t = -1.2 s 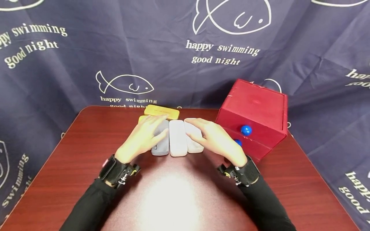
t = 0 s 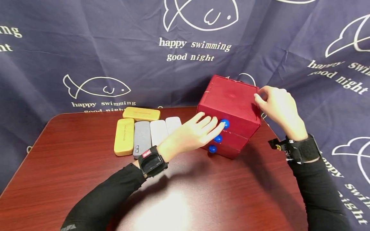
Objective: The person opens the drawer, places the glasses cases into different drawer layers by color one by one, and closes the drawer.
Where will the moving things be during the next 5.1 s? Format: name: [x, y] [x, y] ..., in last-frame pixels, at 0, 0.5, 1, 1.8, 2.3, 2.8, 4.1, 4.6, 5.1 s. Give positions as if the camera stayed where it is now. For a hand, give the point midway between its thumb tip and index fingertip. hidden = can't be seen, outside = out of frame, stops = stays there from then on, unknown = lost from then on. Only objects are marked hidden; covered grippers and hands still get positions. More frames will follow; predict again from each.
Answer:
red drawer with blue knob: [228, 123] [228, 123] [228, 123] [227, 125] [226, 130] [226, 133] stops
left hand: [217, 128] [227, 125] [228, 125] [230, 129] [228, 137] [228, 146] [227, 147] stops
right hand: [258, 95] [260, 103] [259, 104] [259, 105] [259, 105] [260, 105] [258, 105] stops

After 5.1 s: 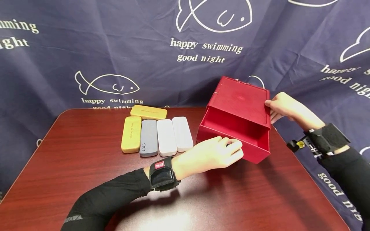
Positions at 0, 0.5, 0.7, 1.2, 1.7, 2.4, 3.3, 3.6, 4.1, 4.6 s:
left hand: [233, 149] [223, 141] [196, 125] [155, 112] [138, 119] [135, 129] [132, 134] [132, 136] [122, 138] [122, 138]

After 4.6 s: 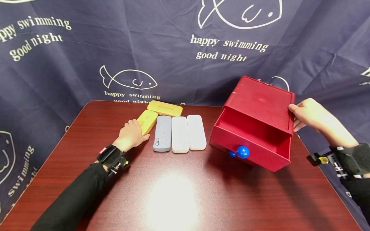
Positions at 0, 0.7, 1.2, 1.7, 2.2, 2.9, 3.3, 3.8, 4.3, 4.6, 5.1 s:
yellow glasses case: [143, 125] [139, 125] [143, 117] [179, 103] [230, 106] [241, 117] [245, 123] [245, 123] [245, 125] [243, 129] [247, 130]
left hand: [138, 132] [133, 128] [135, 121] [170, 106] [215, 104] [226, 114] [231, 120] [235, 119] [232, 124] [229, 127] [234, 129]

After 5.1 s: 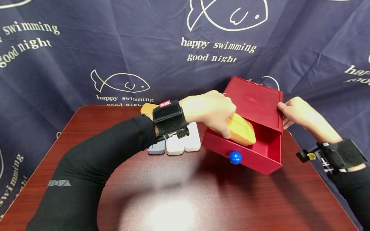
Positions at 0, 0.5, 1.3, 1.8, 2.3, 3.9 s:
yellow glasses case: [236, 129] [245, 134] [249, 135] hidden hidden [258, 139]
left hand: [225, 128] [236, 135] [253, 140] unknown

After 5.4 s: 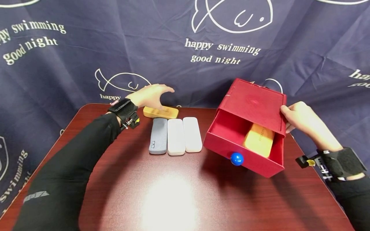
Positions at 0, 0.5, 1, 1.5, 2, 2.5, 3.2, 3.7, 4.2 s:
yellow glasses case: [161, 112] [161, 111] [161, 112] [160, 111] [156, 112] [153, 109] [156, 102] [168, 88] [192, 91]
left hand: [167, 101] [157, 109] [153, 111] [152, 113] [150, 113] [145, 113] [147, 105] [158, 92] [180, 96]

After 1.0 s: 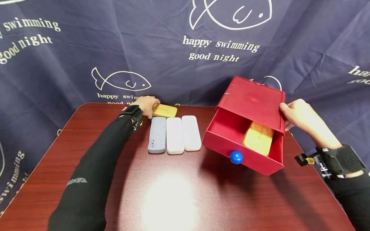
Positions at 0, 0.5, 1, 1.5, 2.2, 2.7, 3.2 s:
yellow glasses case: [160, 110] [158, 110] [154, 110] [151, 108] [154, 101] [165, 87] [191, 89]
left hand: [151, 110] [150, 112] [148, 112] [143, 112] [145, 104] [155, 91] [178, 94]

